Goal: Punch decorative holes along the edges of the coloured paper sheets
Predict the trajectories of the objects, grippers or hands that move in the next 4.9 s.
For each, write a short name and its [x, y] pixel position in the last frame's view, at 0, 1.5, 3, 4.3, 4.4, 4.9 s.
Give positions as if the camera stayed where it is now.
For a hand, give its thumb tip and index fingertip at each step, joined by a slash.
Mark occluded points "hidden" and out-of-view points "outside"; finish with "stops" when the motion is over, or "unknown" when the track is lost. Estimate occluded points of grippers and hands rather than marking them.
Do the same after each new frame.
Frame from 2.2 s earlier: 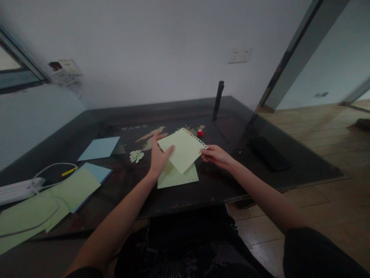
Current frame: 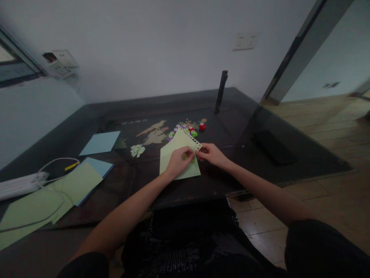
light green loose-leaf sheet: [182, 145] [181, 144] [231, 151] [225, 152] stops
left hand: [194, 155]/[193, 157] [194, 153]/[192, 156] [202, 151]/[200, 152] [218, 176]/[222, 169] stops
right hand: [194, 154]/[196, 154] [194, 154]/[195, 152] [241, 159]/[240, 158] [241, 160]/[239, 156] [241, 160]/[238, 157] [237, 161]/[235, 155]

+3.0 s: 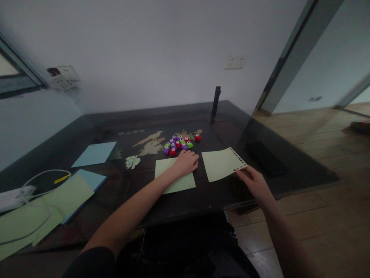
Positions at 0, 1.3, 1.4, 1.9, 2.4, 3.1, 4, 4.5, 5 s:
left hand: [198, 163]/[195, 163] [213, 188]/[217, 181] [213, 188]/[217, 181] [213, 187]/[216, 181] [216, 191]/[218, 184] [215, 191]/[218, 185] [167, 162]/[168, 155] [172, 169]/[170, 158] [172, 168]/[170, 158]
right hand: [235, 171]/[235, 170] [235, 171]/[233, 167] [235, 171]/[233, 168] [232, 172]/[229, 166] [231, 172]/[230, 166] [231, 172]/[229, 166] [181, 157]/[180, 155] [182, 169]/[181, 157] [182, 168]/[180, 155]

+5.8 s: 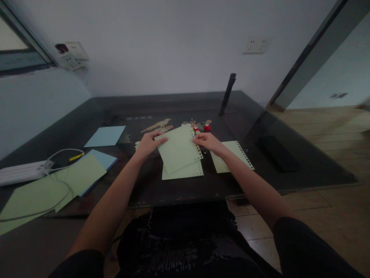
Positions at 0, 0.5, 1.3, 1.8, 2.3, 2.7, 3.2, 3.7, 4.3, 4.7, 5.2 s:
light green loose-leaf sheet: [179, 148] [180, 138] [180, 138] [172, 129] [162, 123] [167, 127] [168, 128] [168, 128] [175, 131] [181, 135] [183, 136]
small green craft punch: [199, 133] [199, 133] [199, 133] [199, 133] [199, 133] [199, 133] [200, 135] [199, 135] [208, 130] [208, 140] [207, 141]
left hand: [167, 139]/[165, 138] [167, 137]/[167, 137] [177, 150]/[171, 156] [171, 141]/[168, 146] [168, 135]/[166, 138] [171, 138]/[171, 142] [172, 139]/[172, 143] [172, 139]/[171, 144] [179, 143]/[179, 146] [185, 147]/[184, 153] [185, 149]/[184, 155]
right hand: [192, 141]/[195, 144] [193, 138]/[198, 141] [195, 132]/[195, 138] [201, 125]/[198, 134] [204, 131]/[203, 133] [202, 137]/[199, 130] [199, 139]/[199, 132] [198, 139]/[198, 134] [203, 135]/[204, 131] [206, 142]/[204, 140] [206, 141]/[204, 144]

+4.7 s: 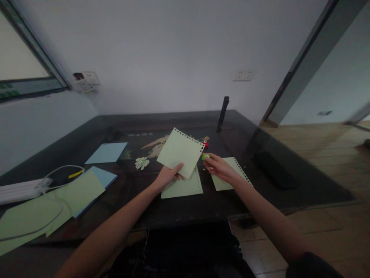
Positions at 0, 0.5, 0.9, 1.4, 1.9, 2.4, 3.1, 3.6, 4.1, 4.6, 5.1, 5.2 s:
left hand: [184, 164]/[183, 170] [185, 166]/[184, 172] [185, 167]/[184, 172] [188, 170]/[186, 174] [187, 170]/[185, 176] [187, 170]/[185, 178] stops

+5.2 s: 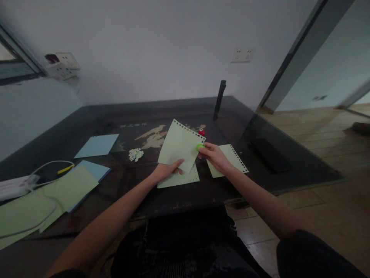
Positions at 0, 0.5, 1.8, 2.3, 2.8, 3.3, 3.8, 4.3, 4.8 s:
small green craft punch: [200, 147] [200, 147] [201, 147] [200, 147] [201, 148] [200, 148] [201, 151] [204, 157] [203, 153]
right hand: [198, 149]/[198, 150] [198, 149]/[198, 150] [198, 149]/[198, 149] [198, 149]/[198, 148] [198, 148]/[199, 149] [197, 150]/[196, 149] [199, 153]/[196, 151] [203, 162]/[197, 153] [201, 146]/[201, 155]

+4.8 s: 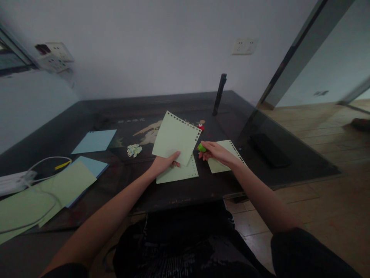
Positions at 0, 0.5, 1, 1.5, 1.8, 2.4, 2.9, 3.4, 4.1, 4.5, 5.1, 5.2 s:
light green loose-leaf sheet: [176, 139] [177, 140] [177, 140] [176, 139] [172, 137] [171, 138] [173, 138] [179, 144] [184, 139] [208, 126] [225, 152] [225, 153]
small green craft punch: [202, 148] [201, 148] [206, 142] [206, 144] [206, 138] [201, 133] stops
left hand: [179, 153]/[178, 162] [179, 153]/[178, 161] [179, 153]/[178, 161] [178, 153]/[177, 162] [176, 150]/[175, 158] [176, 149]/[175, 156] [176, 150]/[175, 156] [178, 156]/[175, 155] [174, 147]/[173, 151] [178, 152]/[180, 157] [211, 172]/[214, 164] [212, 174]/[215, 165]
right hand: [200, 142]/[200, 150] [199, 142]/[201, 150] [207, 134]/[204, 144] [207, 135]/[202, 141] [208, 135]/[205, 135] [201, 136]/[200, 131] [201, 132]/[201, 128] [195, 138]/[195, 137] [196, 140]/[199, 140] [220, 130]/[221, 130] [237, 150]/[238, 148] [236, 151]/[237, 149]

